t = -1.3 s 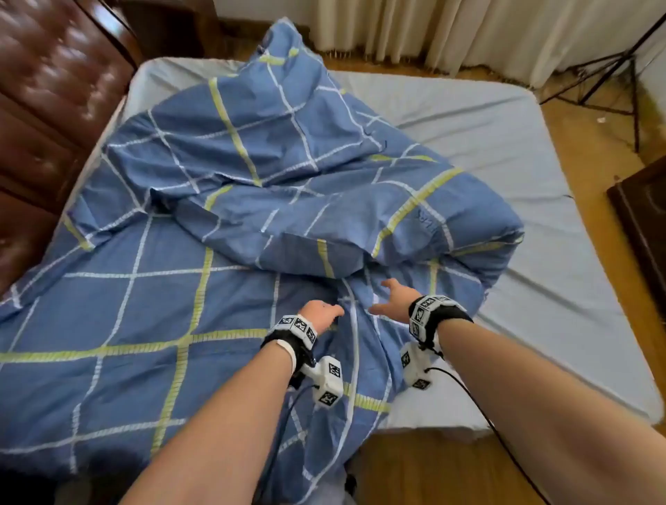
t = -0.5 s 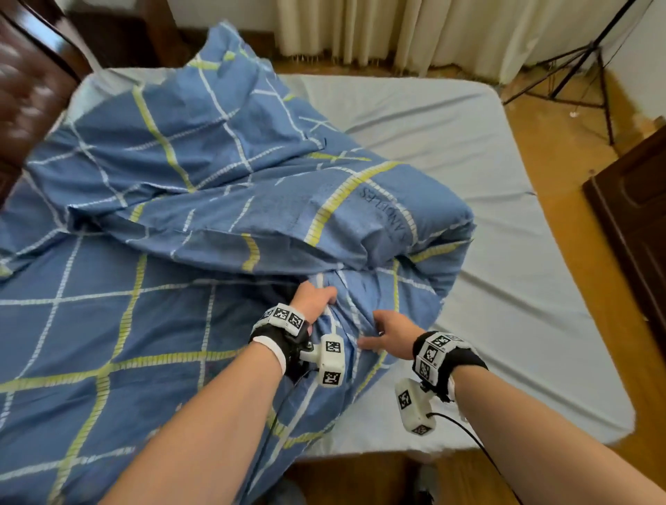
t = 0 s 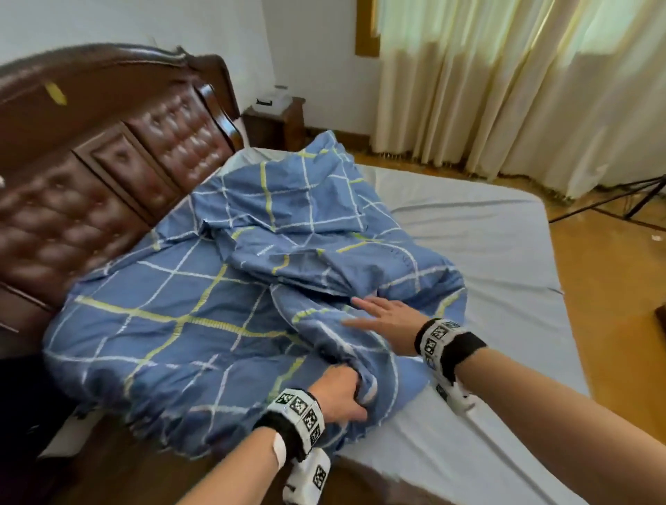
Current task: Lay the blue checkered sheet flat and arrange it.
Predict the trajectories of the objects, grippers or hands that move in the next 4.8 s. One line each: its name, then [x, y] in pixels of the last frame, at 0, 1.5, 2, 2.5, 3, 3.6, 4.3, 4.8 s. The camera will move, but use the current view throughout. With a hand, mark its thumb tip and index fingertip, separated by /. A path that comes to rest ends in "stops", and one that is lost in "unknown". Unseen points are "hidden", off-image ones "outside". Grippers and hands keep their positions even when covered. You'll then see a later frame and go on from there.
blue checkered quilt cover: [265, 281] [361, 374] [419, 399] [437, 362] [355, 346] [342, 341] [402, 301] [463, 111]
left hand: [365, 416]/[358, 401] outside outside outside [459, 441]/[422, 478] [442, 370]/[425, 402] [626, 290]/[623, 295] [638, 230]/[639, 244]
right hand: [387, 334]/[347, 321] outside/[603, 485] outside outside [510, 399]/[470, 393] [475, 366]/[472, 361] [596, 263]/[584, 267] [653, 217]/[628, 211]

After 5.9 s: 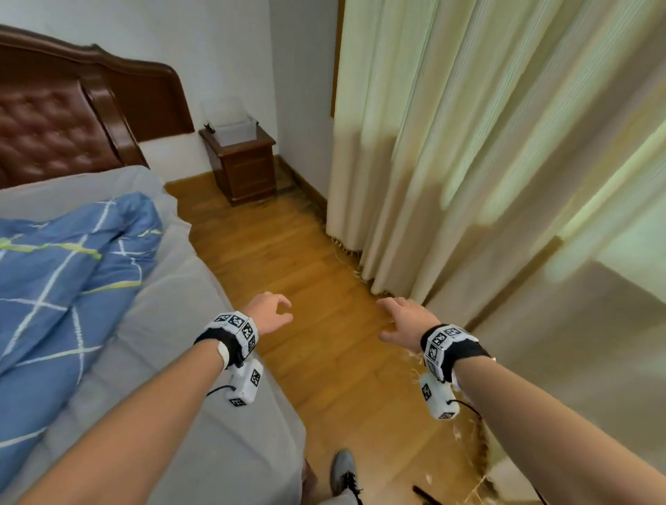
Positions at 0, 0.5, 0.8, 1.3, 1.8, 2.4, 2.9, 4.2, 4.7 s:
blue checkered quilt cover: [57, 292] [57, 292] [57, 292] [57, 292] outside outside [29, 104] outside outside
left hand: [293, 316]/[291, 306] [236, 210]/[231, 212] [177, 210]/[171, 220] [71, 226]/[82, 244] [75, 260]/[87, 273] [10, 87]/[2, 94] [111, 104]/[107, 113] [46, 176]/[37, 187] [53, 227]/[48, 239]
right hand: [376, 333]/[378, 301] [302, 197]/[292, 182] [228, 176]/[211, 169] [108, 209]/[79, 207] [76, 247]/[60, 252] [68, 111]/[69, 116] [90, 95]/[94, 101] [47, 163]/[55, 159] [33, 224]/[40, 227]

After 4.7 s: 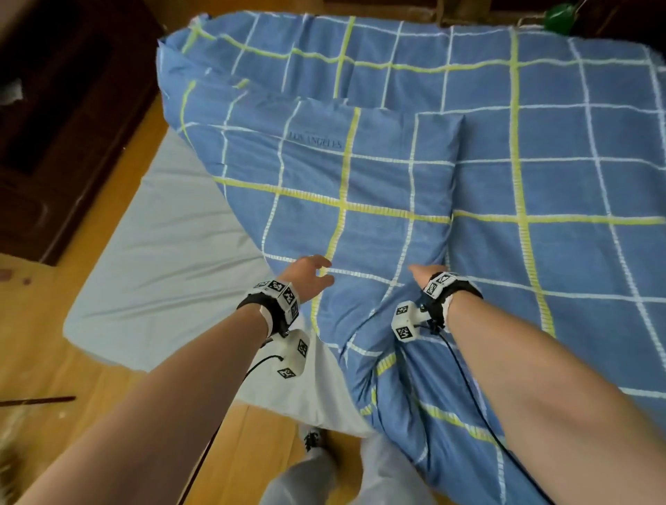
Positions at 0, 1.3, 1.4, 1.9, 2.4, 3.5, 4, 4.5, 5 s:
blue checkered quilt cover: [427, 187] [135, 230] [126, 258] outside outside [303, 90] stops
left hand: [332, 277]/[329, 266] [94, 301]/[128, 290] [67, 315]/[105, 291] outside outside outside outside outside outside
right hand: [408, 262]/[428, 270] [102, 373]/[77, 384] [94, 382]/[95, 390] outside outside outside outside outside outside

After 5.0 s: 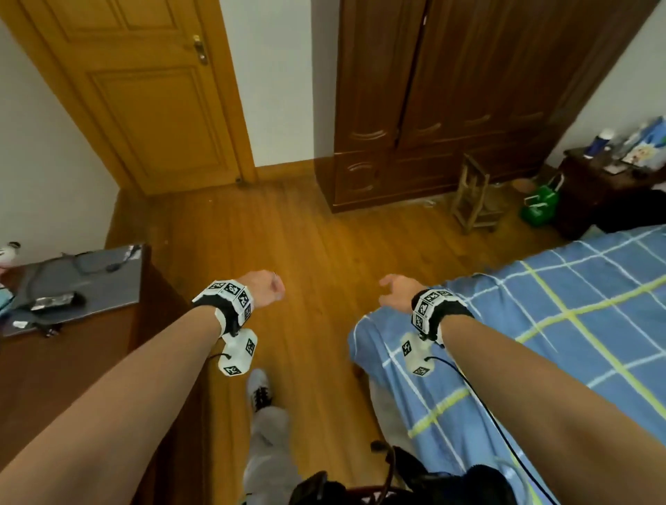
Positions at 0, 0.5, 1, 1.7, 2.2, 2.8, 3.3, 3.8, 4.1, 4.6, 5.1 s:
blue checkered quilt cover: [562, 344] [562, 344] [562, 344] [562, 344] [562, 344] [587, 338] outside outside outside outside outside
left hand: [285, 295]/[285, 297] [368, 156]/[370, 159] [420, 114]/[421, 117] [538, 150]/[538, 151] [536, 222]/[537, 226] [563, 257]/[538, 269] outside/[650, 259] outside outside outside outside
right hand: [380, 302]/[380, 284] [412, 203]/[420, 206] [449, 156]/[453, 162] [543, 181]/[553, 189] [525, 239]/[543, 253] [576, 269]/[579, 274] [612, 222]/[626, 248] outside outside outside outside

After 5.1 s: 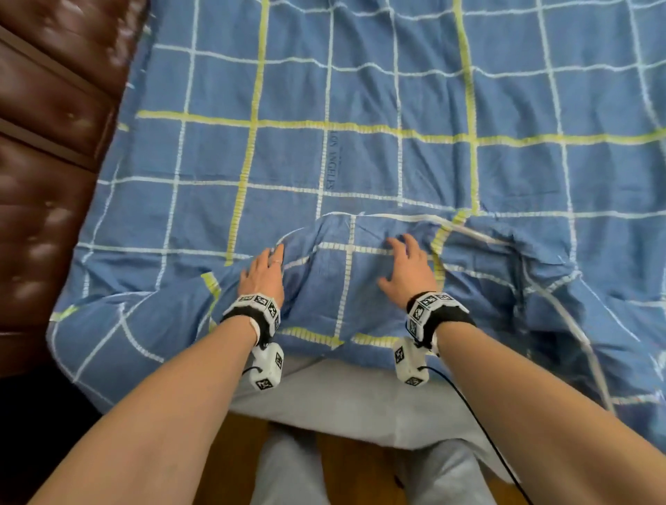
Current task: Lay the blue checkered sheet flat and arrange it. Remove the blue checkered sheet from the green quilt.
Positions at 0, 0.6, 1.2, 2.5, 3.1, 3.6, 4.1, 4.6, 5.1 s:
blue checkered quilt cover: [364, 167] outside outside outside outside outside outside hidden hidden
left hand: [277, 277]/[276, 243] [202, 326]/[201, 304] [220, 323]/[224, 321] [234, 327]/[232, 327] [235, 323]/[232, 325] [209, 309]/[227, 297] [304, 316]/[314, 313] [247, 284]/[245, 293] [353, 324]/[368, 283]
right hand: [382, 280]/[390, 242] [236, 286]/[253, 307] [242, 314]/[257, 316] [245, 333]/[246, 335] [242, 340]/[236, 341] [309, 321]/[308, 343] [316, 365]/[309, 365] [422, 367]/[397, 374] [403, 369]/[395, 367]

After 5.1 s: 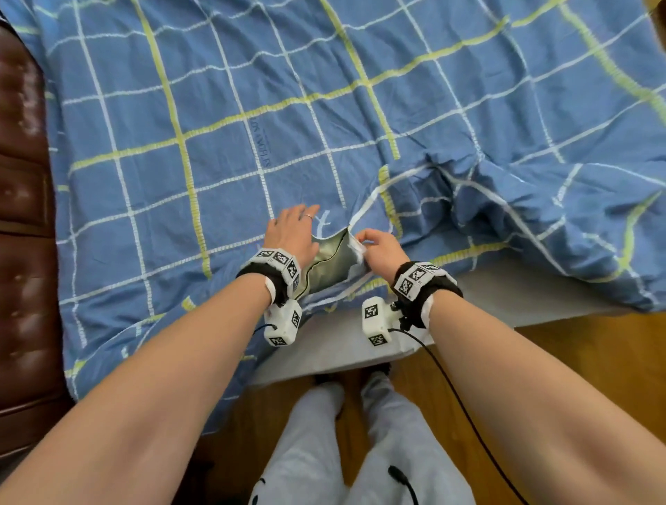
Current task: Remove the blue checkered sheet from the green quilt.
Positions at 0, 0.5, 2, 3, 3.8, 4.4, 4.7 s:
blue checkered quilt cover: [328, 146] [318, 142] [417, 130] [402, 124] [424, 127] [416, 137] [422, 138]
left hand: [315, 242]/[313, 207] [284, 223]/[283, 224] [420, 212]/[418, 184] [449, 184]/[442, 185] [475, 213]/[473, 213] [464, 220]/[474, 217] [475, 230]/[471, 226]
right hand: [362, 254]/[354, 252] [422, 245]/[420, 261] [509, 253]/[510, 274] [517, 238]/[512, 251] [493, 251]/[493, 254] [488, 236]/[496, 237] [484, 238]/[491, 237]

